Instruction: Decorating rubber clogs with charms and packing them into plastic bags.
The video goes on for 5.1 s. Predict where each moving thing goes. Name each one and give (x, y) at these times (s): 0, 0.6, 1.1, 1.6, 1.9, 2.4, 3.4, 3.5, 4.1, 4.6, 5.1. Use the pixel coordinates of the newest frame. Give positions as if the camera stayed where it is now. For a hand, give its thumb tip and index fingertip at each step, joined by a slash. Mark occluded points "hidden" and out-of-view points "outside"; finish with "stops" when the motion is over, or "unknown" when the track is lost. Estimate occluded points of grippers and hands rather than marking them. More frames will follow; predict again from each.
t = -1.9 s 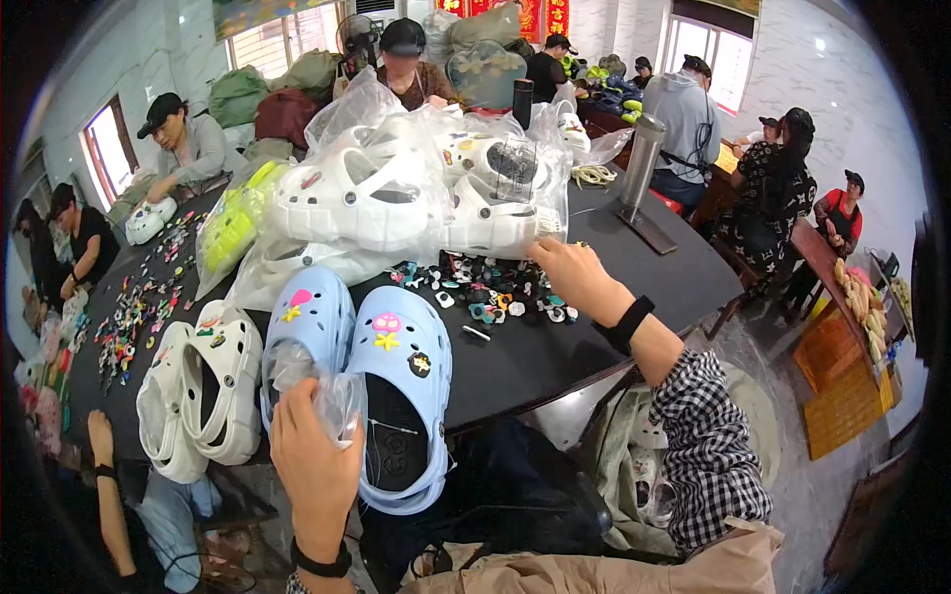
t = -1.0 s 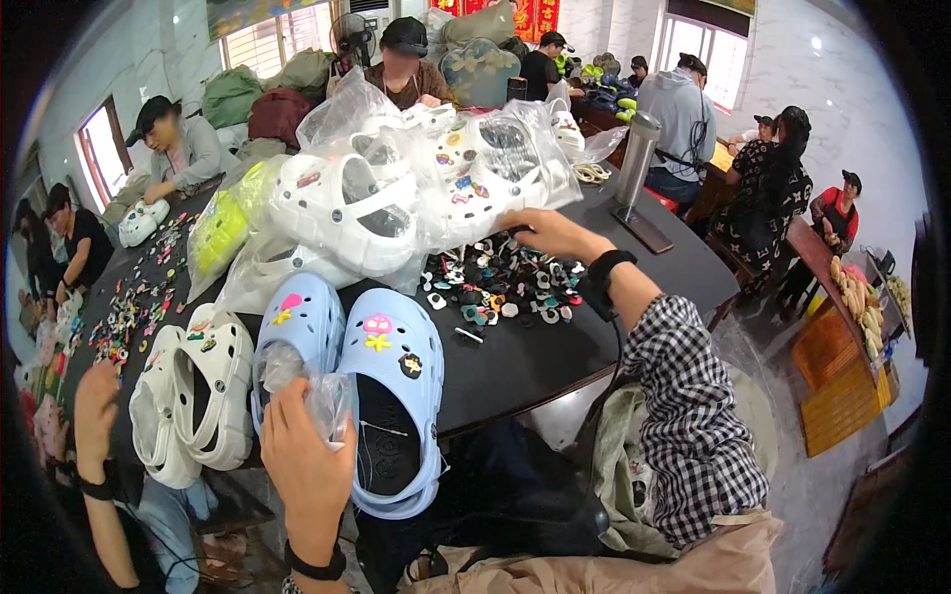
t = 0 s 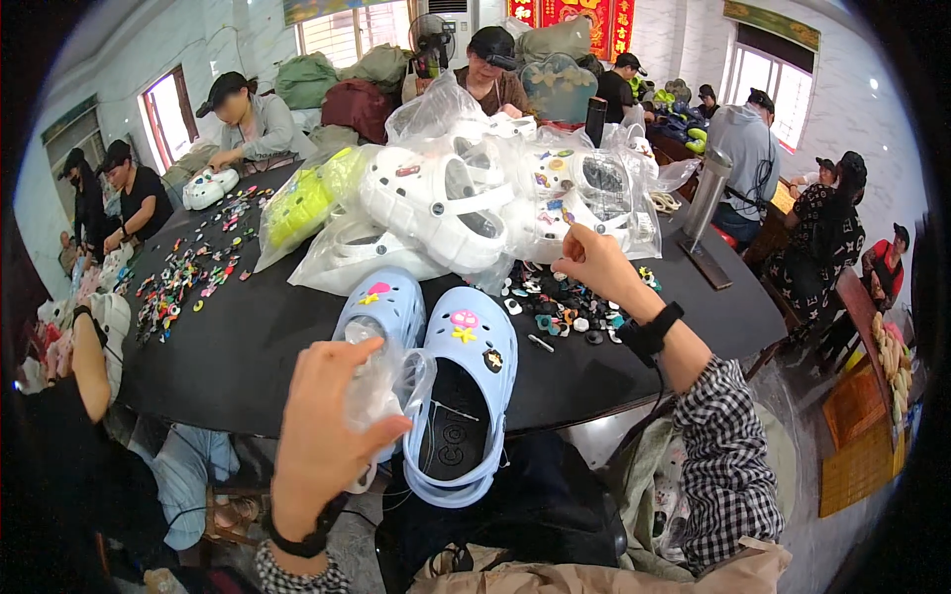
light blue clog: (380, 327) (396, 332) (386, 337) (389, 340) (387, 339) (386, 327) (352, 343) (339, 347) (204, 355) (187, 350) (186, 326)
light blue clog: (462, 392) (462, 392) (462, 392) (462, 392) (462, 392) (462, 392) (467, 391) (457, 391) (267, 382) (239, 366) (232, 344)
crumpled clear plastic bag: (386, 383) (374, 402) (374, 402) (374, 402) (374, 402) (374, 402) (374, 402) (374, 402) (180, 393) (158, 377) (155, 346)
small shoe charm: (559, 269) (415, 297) (398, 307) (399, 305) hidden hidden hidden hidden hidden hidden hidden
left hand: (404, 413)/(367, 343) (377, 332)/(390, 311) (380, 328)/(380, 305) (374, 325)/(376, 306) (375, 324)/(373, 308) (369, 326)/(370, 307) (445, 506)/(397, 438) (441, 513)/(395, 442) (277, 487)/(234, 443) (253, 451)/(203, 420) (242, 420)/(194, 383)
right hand: (556, 268)/(571, 258) (417, 306)/(417, 298) (408, 315)/(406, 301) (409, 309)/(405, 304) (403, 312)/(398, 301) (406, 320)/(400, 279) (498, 483)/(509, 403) (489, 484)/(497, 404) (311, 451)/(276, 386) (327, 361)/(306, 313) (500, 215)/(491, 195)

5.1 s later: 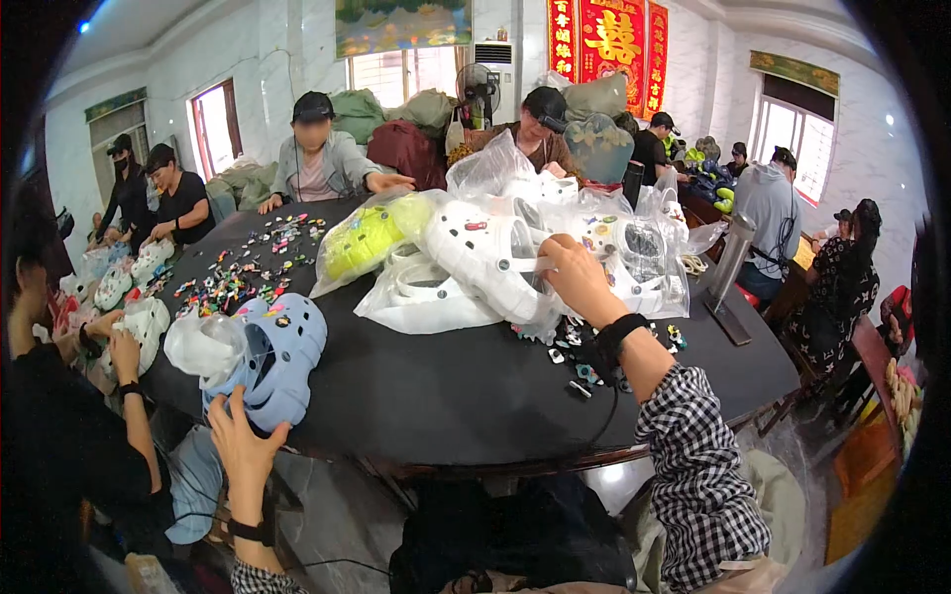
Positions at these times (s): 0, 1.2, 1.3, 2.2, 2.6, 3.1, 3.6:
light blue clog: (242, 334) (237, 364) stops
white clog with car and flower charms: (490, 260) (394, 347) (392, 348) (398, 358) (423, 366) (392, 374) (373, 375)
white clog with car and flower charms: hidden (499, 325) (497, 325) (506, 312) (537, 388) (513, 375) (480, 385)
clear plastic bag: (502, 252) (447, 351) (445, 351) (446, 358) (473, 386) (513, 284) (657, 163)
left hand: (280, 432)/(236, 389) (426, 447)/(421, 418) (430, 448)/(427, 420) (456, 413)/(458, 383) (463, 464)/(470, 445) (428, 461)/(427, 453) (406, 413)/(408, 394)
right hand: (550, 271)/(543, 252) (493, 388)/(486, 317) (488, 385)/(479, 314) (467, 404)/(441, 363) (508, 277)/(509, 272) (603, 154)/(599, 167) (738, 134)/(725, 112)

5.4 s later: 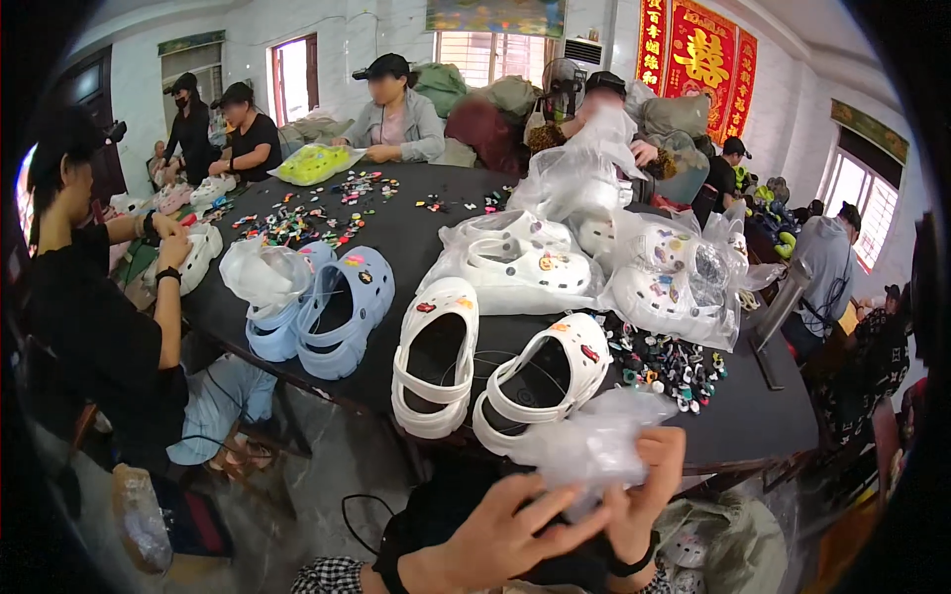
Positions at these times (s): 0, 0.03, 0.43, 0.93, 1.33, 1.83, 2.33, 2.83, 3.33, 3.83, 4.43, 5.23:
white clog with car and flower charms: (437, 356) (437, 356) (437, 356) (451, 347) (439, 353) (454, 354) (456, 343) (449, 340) (446, 334) (451, 330) (449, 336) (426, 315)
clear plastic bag: (591, 445) (578, 446) (445, 394) (443, 372) (432, 356) (443, 359) hidden hidden hidden hidden hidden hidden
bagged pair of white clogs: (672, 278) (672, 278) (672, 278) (672, 278) (672, 278) (672, 278) (672, 278) (670, 277) (594, 151) (522, 191) stops
left hand: (558, 531)/(601, 512) (552, 523)/(595, 504) (421, 414)/(410, 381) (424, 397)/(427, 366) (425, 344)/(431, 330) (443, 336)/(443, 324) (474, 365)/(453, 333) (472, 388)/(452, 341) (466, 386)/(454, 347) (459, 389)/(443, 349) (429, 380)/(416, 344) (377, 365)/(384, 326)
right hand: (617, 476)/(636, 455) (598, 481)/(616, 456) (494, 474)/(488, 423) (543, 467)/(533, 452) (520, 480)/(507, 469) (604, 469)/(595, 457) (732, 308)/(739, 293) (714, 250)/(715, 261) (637, 107)/(635, 111) (684, 236)/(681, 235) (722, 219)/(722, 220) (660, 545)/(657, 542)

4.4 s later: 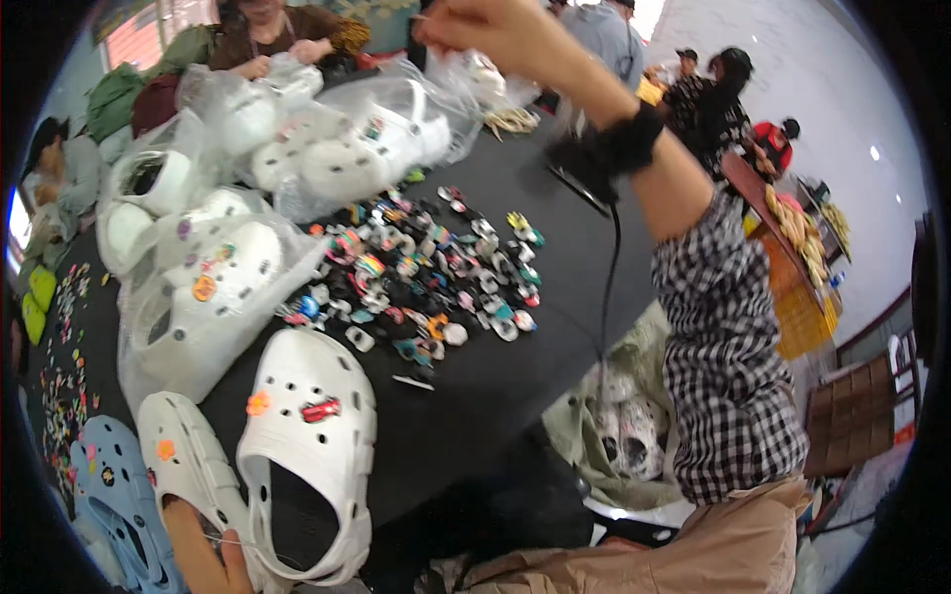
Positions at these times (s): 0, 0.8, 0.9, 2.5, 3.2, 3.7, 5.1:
white clog with car and flower charms: (193, 475) (169, 465) (163, 462) hidden (178, 466) (187, 484) (181, 474)
left hand: (227, 537)/(187, 504) (192, 554)/(157, 511) (186, 561)/(148, 517) (162, 558)/(118, 528) (204, 542)/(151, 511) (232, 539)/(187, 510) (235, 543)/(189, 510)
right hand: (427, 38)/(429, 40) (580, 400)/(575, 397) (568, 402)/(564, 398) (588, 426)/(587, 423) (671, 299)/(667, 292) (509, 317)/(506, 312) (446, 300)/(442, 300)

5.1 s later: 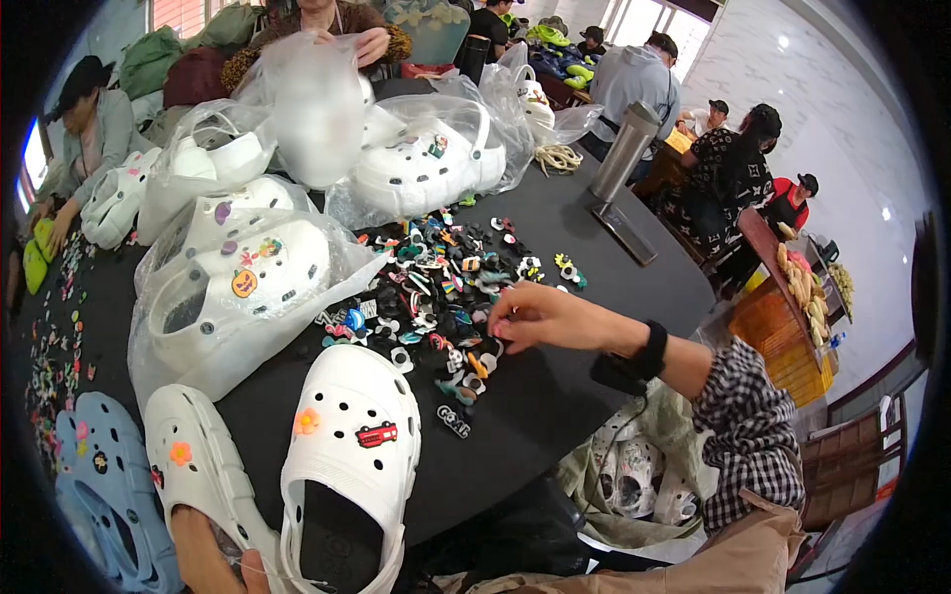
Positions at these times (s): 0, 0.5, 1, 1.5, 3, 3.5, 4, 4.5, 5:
white clog with car and flower charms: (202, 475) (203, 477) (201, 475) (203, 476) (244, 462) (252, 537) (265, 568) stops
white clog with car and flower charms: (351, 468) (351, 468) (351, 468) (351, 468) (351, 468) (351, 468) (356, 448) (358, 456) (353, 455)
clear plastic bag: hidden hidden hidden hidden (256, 544) outside outside stops
pink and green shoe charm: hidden hidden hidden hidden (480, 359) (463, 378) hidden hidden hidden
left hand: (249, 550)/(197, 508) (248, 547)/(198, 505) (252, 548)/(199, 507) (250, 544)/(200, 504) (263, 509)/(232, 476) (312, 593)/(292, 567) (393, 507)/(366, 500) (405, 496)/(353, 484) (344, 464)/(352, 424)
right hand: (500, 331)/(493, 329) (424, 240)/(412, 239) (482, 410)/(466, 405) (492, 239)/(482, 235) (491, 359)/(456, 341) (465, 383)/(453, 363) (493, 333)/(481, 319) (508, 218)/(510, 198) (430, 306)/(422, 301)

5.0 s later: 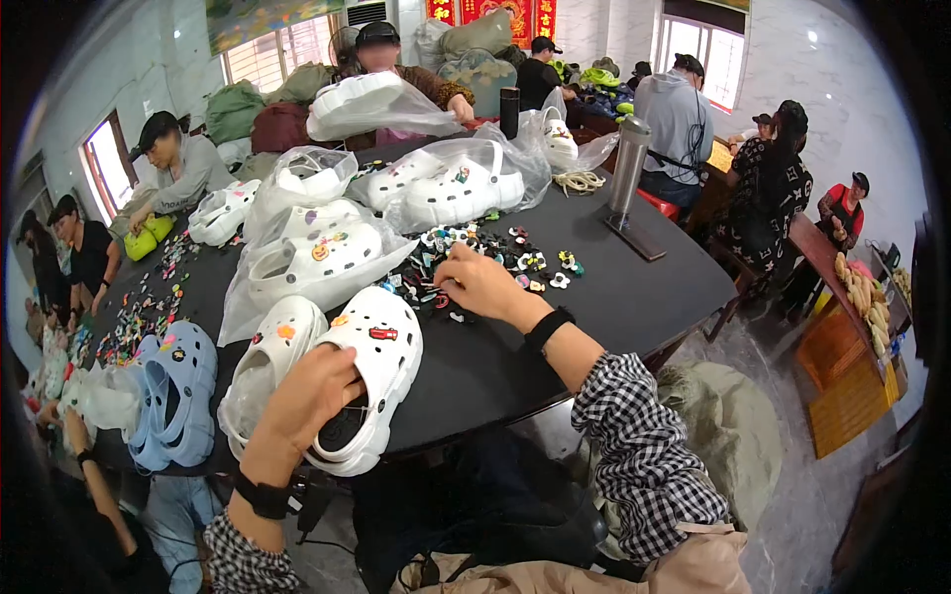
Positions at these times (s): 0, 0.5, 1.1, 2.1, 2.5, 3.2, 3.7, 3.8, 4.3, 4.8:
white clog with car and flower charms: (366, 371) (357, 371) (395, 396) (359, 397) (358, 398) (380, 395) (396, 393) stops
multicolored shoe charm: hidden hidden hidden hidden hidden (465, 254) (435, 294) (421, 314) (397, 355) (395, 364)
left hand: (350, 353)/(367, 340) (351, 342)/(364, 327) (392, 392)/(386, 362) (304, 386)/(318, 356) (308, 388)/(322, 359) (372, 404)/(366, 370) (414, 404)/(412, 376) (416, 403)/(413, 376) (427, 407)/(411, 374) (430, 408)/(413, 375)
right hand: (447, 288)/(441, 284) (435, 307)/(433, 294) (552, 239)/(555, 238) (480, 239)/(468, 237) (490, 249)/(467, 230) (467, 257)/(465, 247) (435, 292)/(426, 288) (425, 310)/(414, 305) (403, 352)/(398, 343) (405, 357)/(397, 349)

